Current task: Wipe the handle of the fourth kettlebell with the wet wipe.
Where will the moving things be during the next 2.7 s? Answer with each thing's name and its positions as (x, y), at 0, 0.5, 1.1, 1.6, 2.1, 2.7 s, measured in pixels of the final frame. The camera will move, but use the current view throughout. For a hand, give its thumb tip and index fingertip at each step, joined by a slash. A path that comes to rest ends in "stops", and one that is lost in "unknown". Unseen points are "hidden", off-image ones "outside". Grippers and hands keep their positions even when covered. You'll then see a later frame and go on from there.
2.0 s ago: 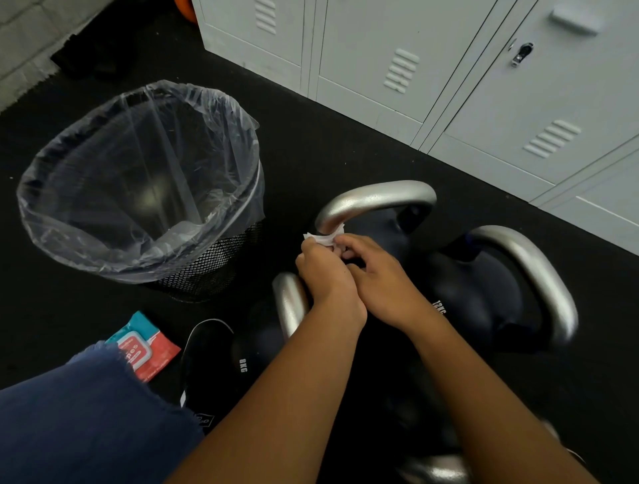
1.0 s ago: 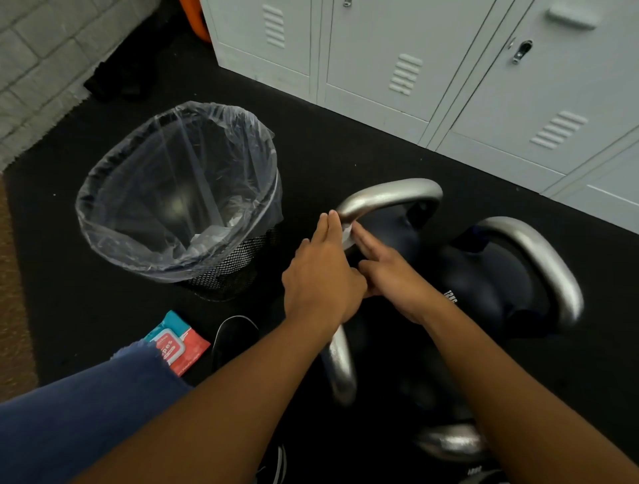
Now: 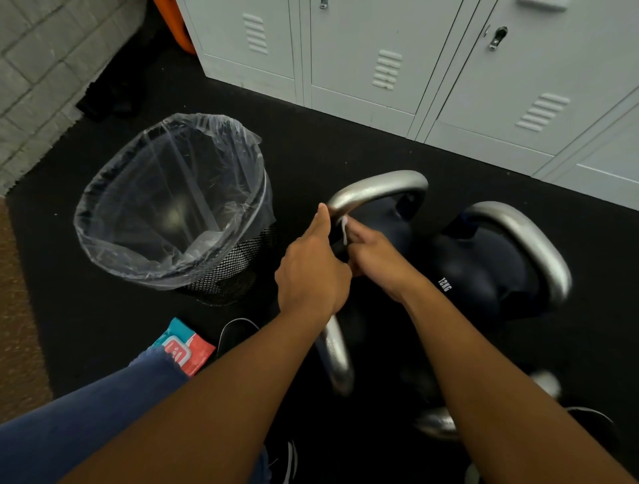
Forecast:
white wet wipe: (344, 230) (343, 219) (356, 216) (364, 211) (362, 198) (386, 203)
left hand: (336, 260)/(321, 197) (347, 250)/(328, 194) (331, 255)/(328, 196) stops
right hand: (349, 253)/(325, 217) (345, 254)/(322, 212) (364, 247)/(344, 225) (364, 226)/(355, 214) (367, 222)/(357, 201) (397, 208)/(399, 214)

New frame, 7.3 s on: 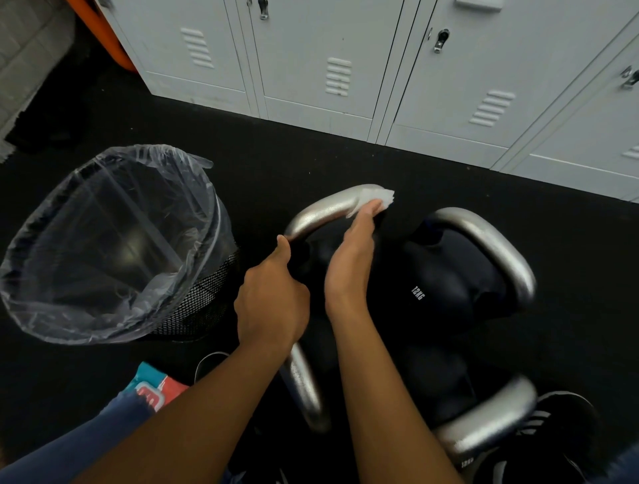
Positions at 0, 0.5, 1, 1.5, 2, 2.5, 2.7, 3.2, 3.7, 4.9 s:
white wet wipe: hidden hidden (346, 199) (317, 222) (301, 238) (306, 243) (291, 229) (286, 238) (281, 248) (297, 217)
left hand: (286, 279)/(277, 226) (286, 272)/(272, 225) (282, 279)/(279, 227) (276, 280)/(275, 228) (271, 279)/(253, 226) (272, 277)/(258, 225) (272, 280)/(255, 224) (304, 248)/(291, 209) (273, 215)/(304, 232) (269, 199)/(309, 219)

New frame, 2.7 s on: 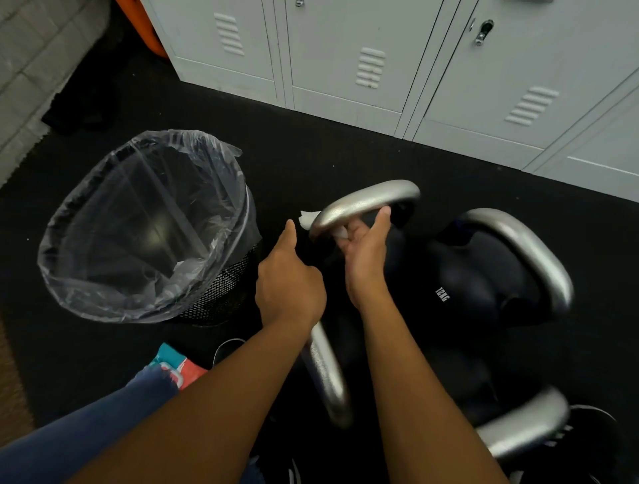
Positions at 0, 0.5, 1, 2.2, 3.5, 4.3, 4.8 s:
white wet wipe: (318, 222) (312, 231) (307, 240) (326, 210) (361, 192) (332, 206) (350, 195)
left hand: (297, 272)/(283, 215) (331, 241)/(319, 202) (301, 206)/(331, 225) (299, 190)/(337, 213) (330, 184)/(357, 185) (329, 294)/(308, 218) (319, 278)/(309, 203)
right hand: (383, 204)/(334, 209) (329, 239)/(317, 222) (380, 235)/(367, 220) (343, 269)/(364, 218) (393, 218)/(383, 200) (348, 199)/(339, 207) (367, 181)/(359, 200)

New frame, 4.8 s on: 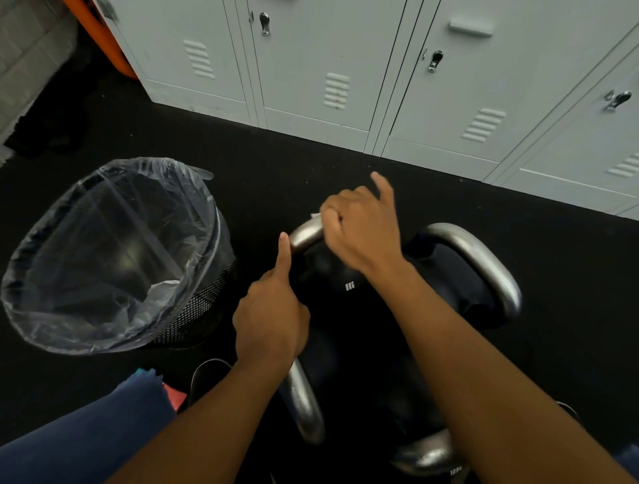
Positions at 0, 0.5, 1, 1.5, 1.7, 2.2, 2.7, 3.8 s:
white wet wipe: (316, 216) (330, 210) (327, 212) (319, 216) (362, 199) hidden hidden (386, 229)
right hand: (331, 204)/(326, 220) (349, 201)/(338, 215) (345, 202)/(329, 215) (339, 211)/(319, 219) (391, 196)/(356, 204) (393, 195)/(359, 212) (397, 196)/(359, 216) (404, 219)/(371, 220)

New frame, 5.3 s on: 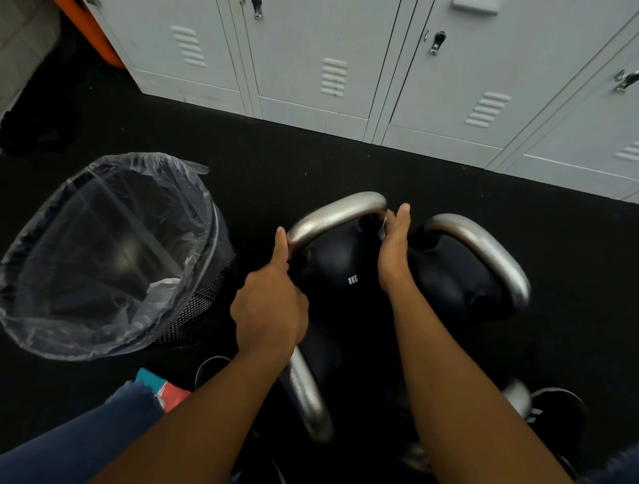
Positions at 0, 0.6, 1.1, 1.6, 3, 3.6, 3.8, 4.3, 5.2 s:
white wet wipe: (384, 224) (385, 220) (386, 218) hidden (374, 193) (372, 193) (378, 203) (360, 193) (341, 198)
left hand: (287, 283)/(275, 218) (288, 283)/(273, 218) (287, 282)/(273, 217) (286, 281)/(274, 216) (291, 261)/(274, 217) (292, 242)/(280, 220) stops
right hand: (403, 204)/(362, 213) (405, 205)/(368, 203) (401, 203)/(370, 199) (399, 200)/(376, 197) (390, 195)/(374, 184) (390, 186)/(365, 182) (391, 206)/(384, 188) (370, 210)/(366, 186) (352, 205)/(347, 186)

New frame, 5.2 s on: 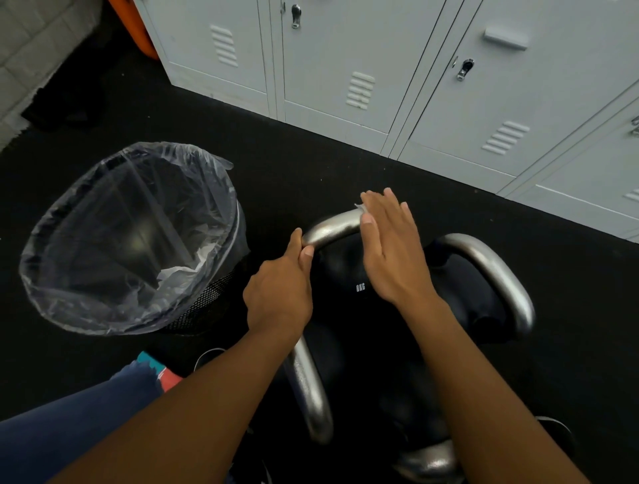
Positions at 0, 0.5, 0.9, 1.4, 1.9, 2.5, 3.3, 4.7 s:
white wet wipe: (360, 208) (349, 214) (353, 205) (356, 210) (343, 213) (334, 220) (323, 229) hidden
left hand: (308, 241)/(297, 219) (307, 241)/(297, 222) (307, 243)/(299, 235) (308, 241)/(299, 238) (330, 251)/(320, 201) (360, 244)/(338, 203) (359, 278)/(326, 236) (333, 267)/(299, 243)
right hand: (372, 215)/(367, 196) (357, 224)/(352, 206) (336, 244)/(350, 203) (328, 262)/(348, 212) (336, 257)/(338, 207) (384, 251)/(381, 209) (380, 239)/(383, 205) (375, 237)/(382, 203)

